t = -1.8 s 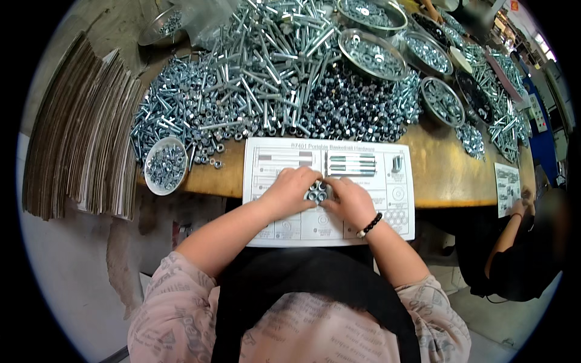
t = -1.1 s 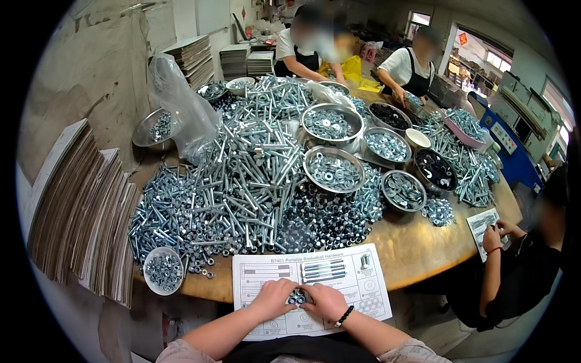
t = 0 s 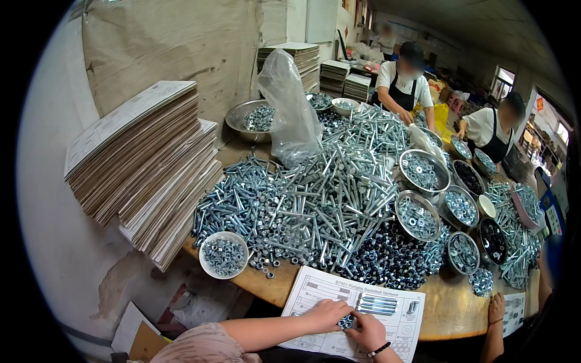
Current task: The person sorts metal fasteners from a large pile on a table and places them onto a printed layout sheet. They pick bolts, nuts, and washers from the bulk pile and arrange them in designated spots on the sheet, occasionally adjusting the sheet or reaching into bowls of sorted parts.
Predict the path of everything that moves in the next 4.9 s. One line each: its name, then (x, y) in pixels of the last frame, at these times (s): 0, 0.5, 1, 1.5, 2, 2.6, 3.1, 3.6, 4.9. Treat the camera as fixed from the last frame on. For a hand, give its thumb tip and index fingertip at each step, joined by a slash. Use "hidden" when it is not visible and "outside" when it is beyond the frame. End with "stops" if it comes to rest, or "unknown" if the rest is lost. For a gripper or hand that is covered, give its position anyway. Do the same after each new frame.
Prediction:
group of four silver nuts: (346, 321) (345, 323) (343, 319) (342, 319) (342, 319) (344, 319) (344, 320) (344, 320) (324, 311)
left hand: (339, 328)/(352, 311) (339, 329)/(351, 312) (332, 324)/(346, 308) (333, 325)/(346, 309) (333, 324)/(346, 310) (335, 325)/(348, 310) (335, 326)/(348, 311) (334, 326)/(347, 311) (316, 317)/(329, 303)
right hand: (345, 332)/(352, 315) (344, 333)/(351, 316) (347, 330)/(352, 313) (346, 329)/(351, 315) (345, 330)/(351, 315) (346, 331)/(352, 315) (347, 332)/(353, 315) (348, 331)/(353, 317) (330, 322)/(335, 309)

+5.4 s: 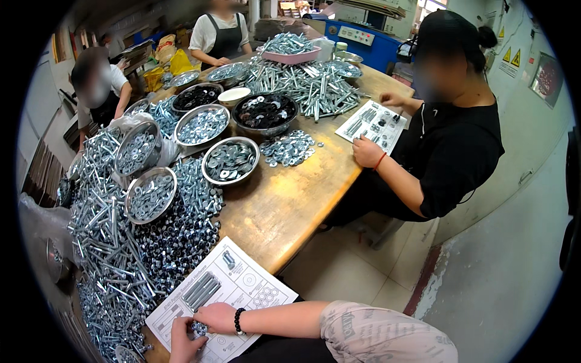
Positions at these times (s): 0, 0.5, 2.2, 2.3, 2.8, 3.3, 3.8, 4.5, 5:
left hand: (204, 336)/(194, 317) (210, 338)/(197, 321) (165, 346)/(155, 336) (163, 345)/(153, 335) (161, 349)/(155, 343) (164, 350)/(157, 343) (163, 347)/(157, 341) (160, 344)/(152, 337) (156, 344)/(148, 336)
right hand: (212, 329)/(201, 319) (215, 329)/(205, 319) (267, 261)/(260, 252) (266, 262)/(259, 253) (238, 311)/(225, 305) (231, 339)/(211, 324) (227, 340)/(212, 326) (239, 263)/(233, 254) (243, 231)/(238, 225)

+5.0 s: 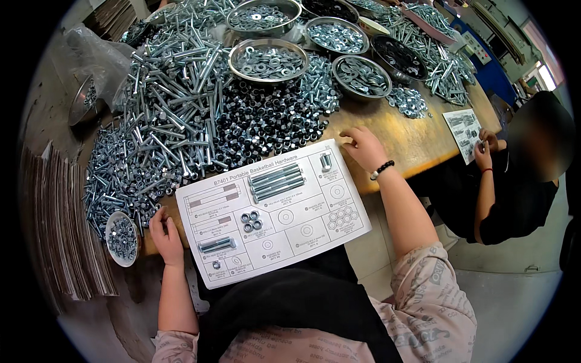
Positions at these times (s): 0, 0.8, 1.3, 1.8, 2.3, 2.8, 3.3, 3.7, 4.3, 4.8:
pair of black-topped lock nuts: hidden (325, 127) (336, 131) (339, 132) (338, 132) (335, 132) (338, 127) stops
pair of black-topped lock nuts: hidden hidden hidden hidden hidden (264, 136) (172, 208) (179, 209) stops
left hand: (168, 220)/(163, 209) (216, 177)/(219, 163) (279, 155)/(288, 150) (288, 155)/(288, 153) (290, 153)/(291, 151) (261, 146)/(264, 134) (177, 211)/(173, 203) (183, 215)/(178, 206) stops
right hand: (346, 144)/(343, 136) (324, 134)/(321, 126) (334, 135)/(333, 128) (338, 134)/(337, 128) (343, 136)/(340, 126) (333, 136)/(333, 129) (335, 131)/(338, 125) stops

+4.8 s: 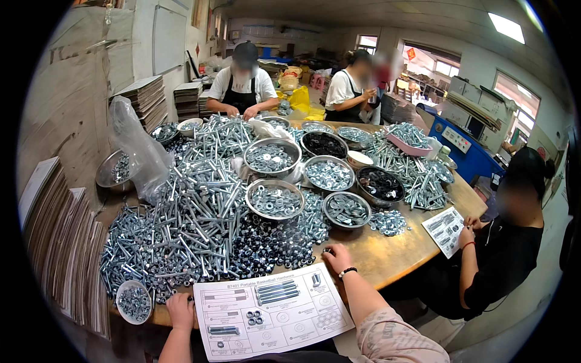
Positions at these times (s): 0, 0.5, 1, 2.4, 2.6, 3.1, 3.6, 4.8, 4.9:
pair of black-topped lock nuts: (329, 250) (326, 250) (327, 293) (337, 318) stops
pair of black-topped lock nuts: (192, 299) (187, 298) (203, 294) (324, 322) stops
left hand: (192, 304)/(188, 297) (188, 302)/(184, 295) (206, 298)/(203, 290) (303, 307)/(309, 300) (285, 274)/(288, 264) (296, 269)/(294, 268) (292, 270)/(290, 269) (284, 259)/(286, 253) (281, 260)/(282, 252)
right hand: (324, 254)/(327, 249) (323, 252)/(326, 247) (328, 298)/(327, 290) (342, 301)/(341, 295) (334, 272)/(332, 268) (323, 259)/(322, 253) (322, 256)/(326, 251) (314, 254)/(321, 248) (314, 254)/(321, 247)

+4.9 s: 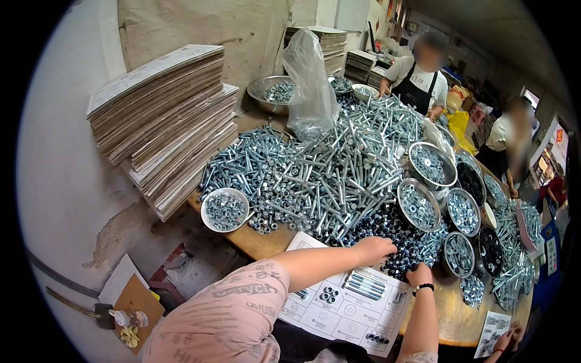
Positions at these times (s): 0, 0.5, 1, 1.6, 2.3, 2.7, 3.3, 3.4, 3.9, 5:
pair of black-topped lock nuts: hidden hidden (377, 260) (385, 325) (377, 328) stops
left hand: (385, 260)/(392, 254) (376, 259)/(384, 252) (370, 261)/(377, 253) (378, 327)/(386, 323) (370, 324)/(378, 325) (364, 295)/(375, 293) (276, 260)/(284, 246) (275, 261)/(284, 248) (267, 256)/(274, 243) (275, 299)/(282, 285)
right hand: (407, 273)/(416, 271) (407, 272)/(415, 269) (415, 271)/(419, 268) (386, 332)/(390, 325) (388, 333)/(387, 328) (400, 331)/(399, 327) (403, 310)/(403, 305) (401, 308)/(401, 303) (388, 295)/(389, 289) (385, 296)/(386, 291)

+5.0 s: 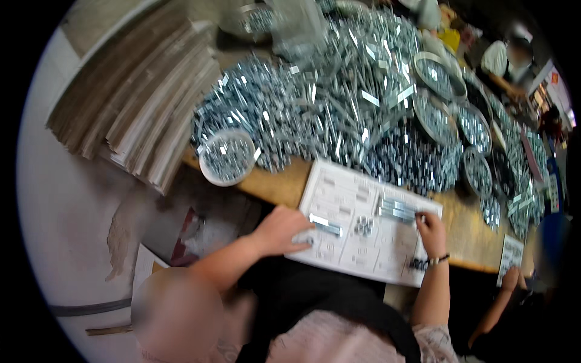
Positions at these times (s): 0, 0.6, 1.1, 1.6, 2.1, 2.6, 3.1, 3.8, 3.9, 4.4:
left hand: (308, 244)/(312, 226) (280, 220)/(282, 210) (248, 157)/(250, 148) (252, 76)/(251, 69) (253, 41)/(255, 38) (266, 30)/(267, 29) (273, 38)/(268, 38) (268, 36)/(268, 34) (268, 34)/(269, 32) (279, 40)/(284, 28)
right hand: (417, 221)/(417, 216) (395, 205)/(394, 200) (344, 172)/(344, 170) (326, 155)/(326, 157) (326, 163)/(326, 163) (319, 170)/(319, 168) (320, 172)/(319, 170) (321, 174)/(320, 171) (321, 174)/(320, 171) (323, 164)/(323, 164)

